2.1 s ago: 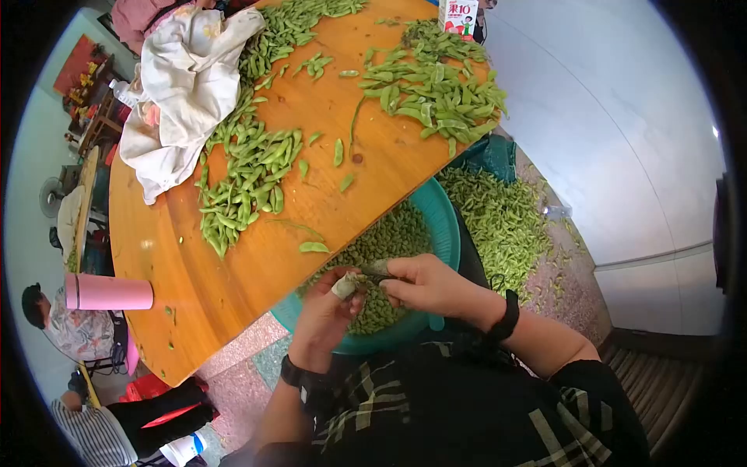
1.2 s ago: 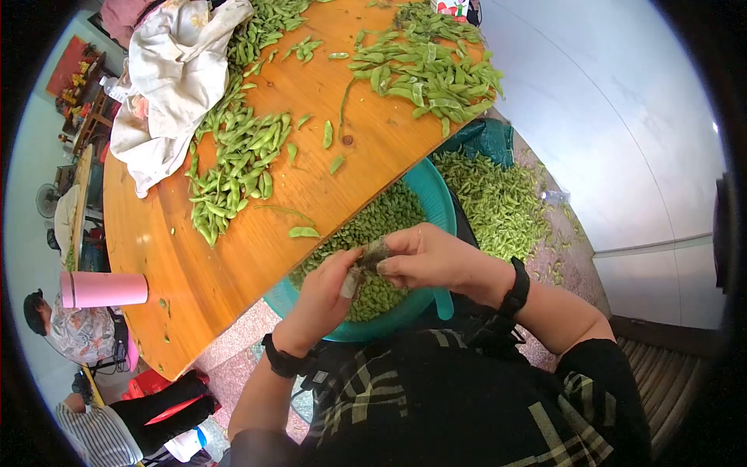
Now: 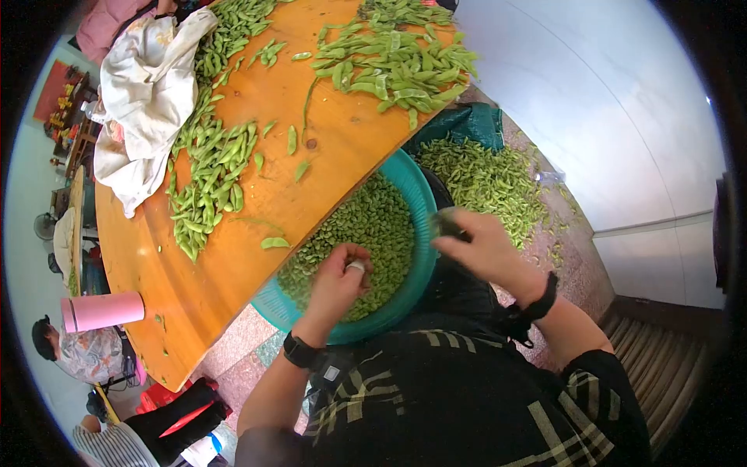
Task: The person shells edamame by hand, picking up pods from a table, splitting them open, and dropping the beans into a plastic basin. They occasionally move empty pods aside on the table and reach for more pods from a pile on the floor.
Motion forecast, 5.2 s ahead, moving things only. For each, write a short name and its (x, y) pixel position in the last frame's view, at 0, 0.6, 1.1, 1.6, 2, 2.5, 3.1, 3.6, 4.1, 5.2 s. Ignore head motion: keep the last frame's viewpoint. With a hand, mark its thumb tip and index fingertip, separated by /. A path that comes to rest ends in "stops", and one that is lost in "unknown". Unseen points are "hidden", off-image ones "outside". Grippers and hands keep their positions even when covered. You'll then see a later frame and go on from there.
small knife with teal handle: (453, 232) (416, 256) (419, 247) (402, 249) (388, 251) (372, 253) (433, 235) (365, 272) (368, 277) (356, 271)
green edamame pod: (275, 243) (275, 243) (275, 243) (275, 243) (275, 243) (275, 243) (283, 246) (336, 256) (351, 260) (342, 264)
left hand: (356, 264)/(364, 257) (401, 261)/(411, 243) (399, 253)/(415, 232) (362, 275)/(366, 265) (332, 284)/(334, 276) (358, 272)/(362, 268) (283, 261)/(280, 239) (333, 277)/(332, 247) (343, 281)/(342, 254) (331, 267)/(338, 249)
right hand: (436, 245)/(441, 223) (414, 264)/(423, 252) (419, 254)/(422, 242) (441, 250)/(443, 245) (389, 279)/(389, 278) (364, 267)/(379, 255) (433, 246)/(418, 223) (361, 280)/(371, 297) (369, 288)/(378, 300) (350, 278)/(337, 271)

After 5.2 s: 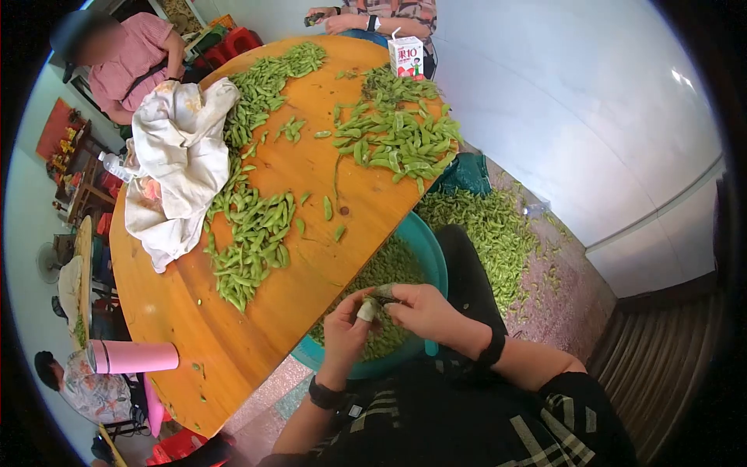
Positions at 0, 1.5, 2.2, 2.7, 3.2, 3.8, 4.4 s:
small knife with teal handle: (392, 304) (424, 260) (395, 253) (398, 276) (399, 286) (399, 286) (391, 286)
green edamame pod: (377, 302) (407, 262) hidden hidden hidden hidden hidden
green edamame pod: (340, 232) (340, 232) (366, 258) (374, 277) (377, 285) (377, 284) (369, 285)
left hand: (370, 305)/(373, 291) (373, 320)/(375, 304) (360, 258)/(369, 252) (368, 279)/(371, 266) (369, 290)/(370, 277) (378, 296)/(370, 283) (361, 290)/(366, 287)
right hand: (389, 309)/(377, 306) (425, 269)/(411, 257) (400, 260)/(391, 263) (396, 285)/(385, 286) (398, 286)/(384, 286) (400, 293)/(385, 288) (392, 294)/(381, 295)

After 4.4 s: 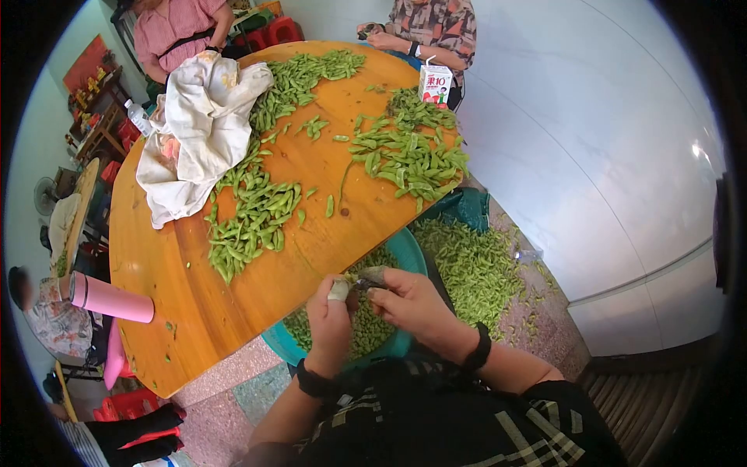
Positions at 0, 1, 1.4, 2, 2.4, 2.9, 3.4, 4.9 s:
small knife with teal handle: (373, 286) (478, 257) (485, 275) (438, 265) (391, 280) (379, 295) (377, 307) (513, 306)
green edamame pod: (301, 216) (301, 216) (301, 216) (333, 227) (371, 269) (366, 291) (361, 302) hidden
left hand: (344, 285)/(350, 284) (323, 310)/(328, 298) (371, 248)/(367, 243) (338, 237)/(336, 221) (364, 292)/(369, 262) (362, 304)/(363, 277) (353, 306)/(354, 298) (397, 281)/(397, 272)
right hand: (373, 294)/(362, 292) (479, 263)/(477, 261) (486, 280)/(487, 278) (435, 271)/(424, 256) (391, 288)/(393, 297) (378, 300)/(371, 301) (377, 309)/(371, 306) (506, 303)/(510, 294)

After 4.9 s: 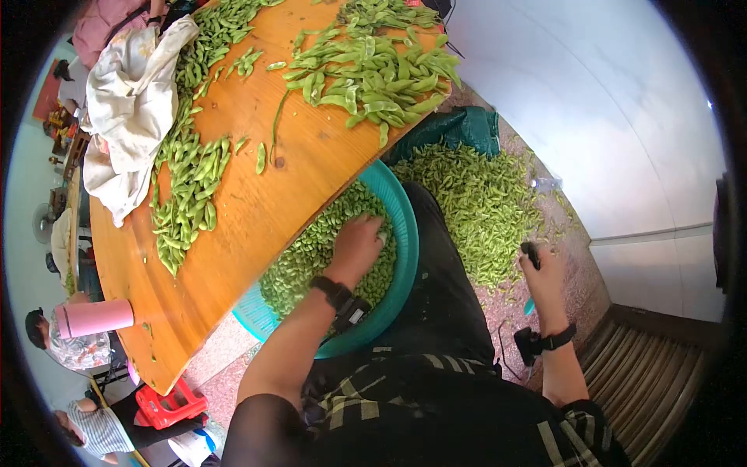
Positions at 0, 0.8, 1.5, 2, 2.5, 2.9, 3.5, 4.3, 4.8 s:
small knife with teal handle: (532, 263) (484, 255) (265, 260) (292, 282) (311, 289) (320, 296) (330, 288) (340, 284) (420, 227)
green edamame pod: hidden hidden (241, 251) (274, 270) (292, 276) (299, 286) (306, 287) (318, 271) hidden
left hand: (380, 235)/(380, 222) (213, 242)/(208, 221) (249, 269)/(240, 241) (273, 292)/(262, 263) (291, 290)/(287, 267) (297, 302)/(295, 275) (294, 288)/(308, 272) (316, 300)/(328, 284) (193, 228)/(189, 230)
right hand: (524, 259)/(528, 246) (482, 257)/(475, 246) (265, 275)/(264, 272) (282, 290)/(283, 293) (307, 299)/(321, 311) (314, 304)/(313, 309) (323, 293)/(312, 290) (332, 283)/(324, 271) (421, 234)/(418, 221)

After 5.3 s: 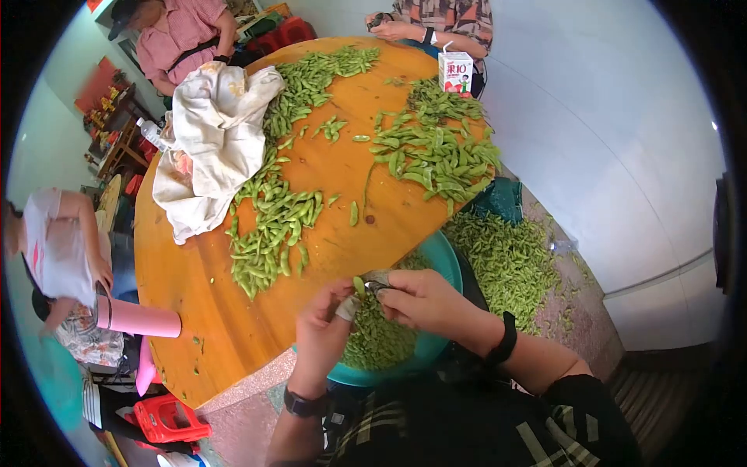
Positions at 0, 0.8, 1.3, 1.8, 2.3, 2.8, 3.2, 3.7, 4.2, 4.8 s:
small knife with teal handle: (383, 287) (407, 310) (410, 307) (404, 307) (414, 300) (418, 302) (410, 301) (512, 266) (400, 296) (414, 314)
green edamame pod: (360, 286) (387, 300) (386, 302) (388, 308) (393, 310) (396, 314) (394, 310) hidden hidden hidden
green edamame pod: (302, 258) (302, 258) (302, 258) (302, 258) (302, 258) (302, 258) (302, 258) (302, 258) (357, 288) (394, 311)
left hand: (352, 296)/(355, 289) (384, 316)/(383, 292) (382, 307)/(389, 294) (378, 311)/(389, 302) (384, 313)/(388, 311) (385, 320)/(395, 312) (393, 312)/(398, 315) (344, 316)/(338, 321) (353, 298)/(354, 288) (384, 320)/(389, 303)
right hand: (382, 298)/(386, 309) (405, 308)/(395, 310) (403, 311)/(398, 315) (400, 312)/(390, 309) (405, 305)/(408, 301) (404, 312)/(413, 312) (400, 306)/(406, 302) (507, 269)/(508, 264) (406, 305)/(393, 297) (409, 317)/(405, 324)

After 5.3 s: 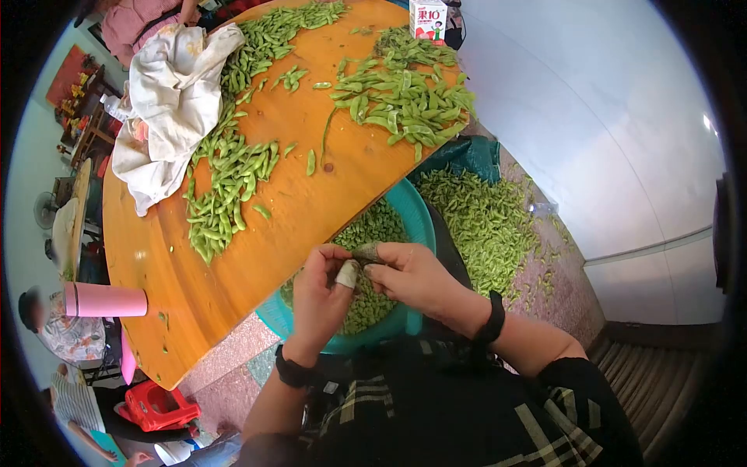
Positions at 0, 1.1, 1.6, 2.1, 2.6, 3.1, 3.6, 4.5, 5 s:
small knife with teal handle: (376, 266) (404, 247) (367, 263) (376, 270) (377, 265) (365, 268) (412, 250) (329, 255) (355, 276)
green edamame pod: hidden hidden (343, 251) (355, 262) (360, 263) (354, 270) (387, 250) hidden hidden
green edamame pod: hidden hidden hidden hidden hidden hidden hidden (289, 257) (339, 274)
left hand: (352, 266)/(346, 257) (257, 237)/(254, 228) (343, 274)/(337, 246) (357, 277)/(354, 261) (346, 264)/(359, 254) (345, 275)/(359, 272) (342, 296)/(350, 285) (290, 276)/(285, 250) (332, 293)/(332, 264)
right hand: (369, 271)/(361, 273) (395, 255)/(388, 246) (365, 272)/(371, 284) (375, 271)/(369, 276) (368, 272)/(363, 277) (362, 273)/(358, 275) (408, 255)/(398, 245) (335, 267)/(330, 271) (354, 282)/(356, 293)

